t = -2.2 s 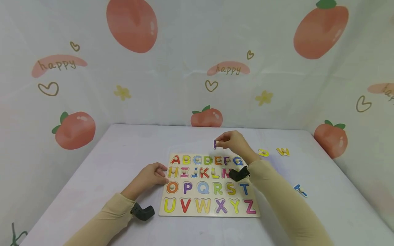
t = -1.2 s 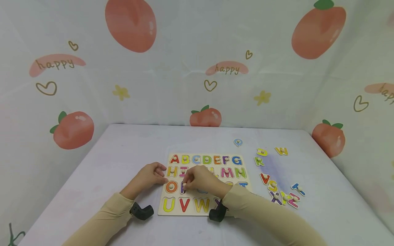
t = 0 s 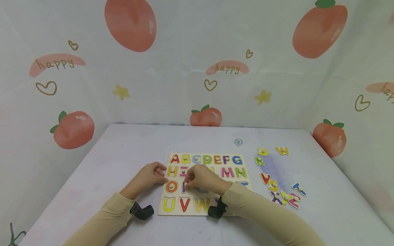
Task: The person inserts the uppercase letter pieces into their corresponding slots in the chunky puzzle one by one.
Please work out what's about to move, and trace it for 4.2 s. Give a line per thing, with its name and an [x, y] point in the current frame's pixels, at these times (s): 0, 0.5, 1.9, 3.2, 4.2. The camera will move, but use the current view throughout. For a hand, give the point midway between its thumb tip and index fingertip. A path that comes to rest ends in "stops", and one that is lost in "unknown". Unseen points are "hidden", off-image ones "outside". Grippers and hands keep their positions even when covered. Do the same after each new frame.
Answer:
light blue letter Q piece: [238, 142] [238, 142] [238, 142] [238, 142] [206, 175]
right hand: [184, 188] [183, 188] [244, 136] [239, 141] [205, 175]

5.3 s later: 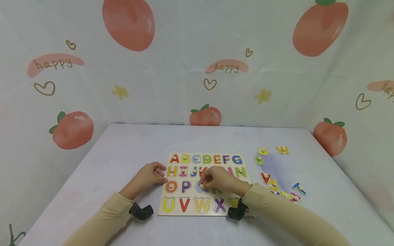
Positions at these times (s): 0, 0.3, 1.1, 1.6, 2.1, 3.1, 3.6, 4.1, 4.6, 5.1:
green letter R piece: [259, 161] [259, 161] [259, 161] [259, 161] [260, 161] [227, 165] [216, 185] stops
right hand: [199, 188] [199, 188] [238, 149] [261, 150] [258, 161] [227, 166] [216, 184] [215, 187] stops

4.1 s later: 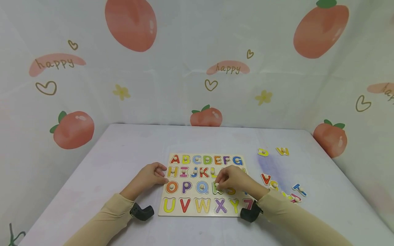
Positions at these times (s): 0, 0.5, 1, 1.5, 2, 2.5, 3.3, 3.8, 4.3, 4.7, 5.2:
yellow letter S piece: [274, 184] [274, 184] [274, 184] [274, 184] [274, 184] [274, 185] [253, 176] [232, 187] stops
right hand: [215, 187] [215, 188] [215, 188] [236, 160] [264, 159] [271, 185] [251, 177] [230, 189] [229, 191] [228, 191] [241, 178]

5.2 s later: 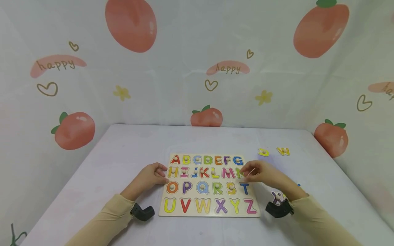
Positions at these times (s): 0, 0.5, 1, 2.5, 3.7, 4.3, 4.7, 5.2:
blue letter T piece: [298, 188] [298, 188] [298, 188] [291, 177] [244, 187] stops
right hand: [241, 178] [273, 162] [285, 154] [291, 181] [243, 190] [243, 191] [243, 191] [245, 188]

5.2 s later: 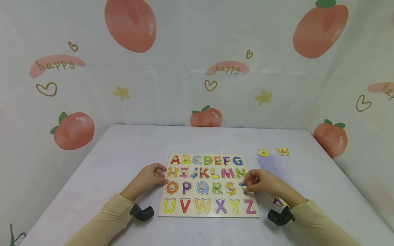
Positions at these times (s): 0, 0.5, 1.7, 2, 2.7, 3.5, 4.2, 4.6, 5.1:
yellow letter U piece: [263, 152] [263, 152] [234, 153] [207, 169] [170, 201] [167, 204] stops
right hand: [244, 188] [269, 152] [234, 154] [206, 172] [170, 202] [165, 209] [164, 209] [176, 194] [230, 169]

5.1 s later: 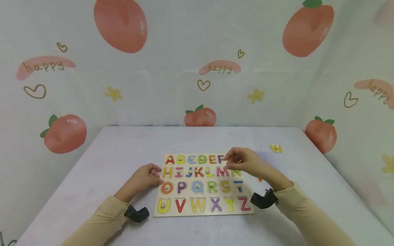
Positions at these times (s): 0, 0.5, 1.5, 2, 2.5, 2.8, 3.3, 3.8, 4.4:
red letter V piece: [260, 179] [260, 179] [235, 162] [190, 184] [179, 204] stops
right hand: [224, 167] [259, 174] [234, 164] [189, 185] [176, 204] [176, 205] [176, 206] [195, 183] [253, 145]

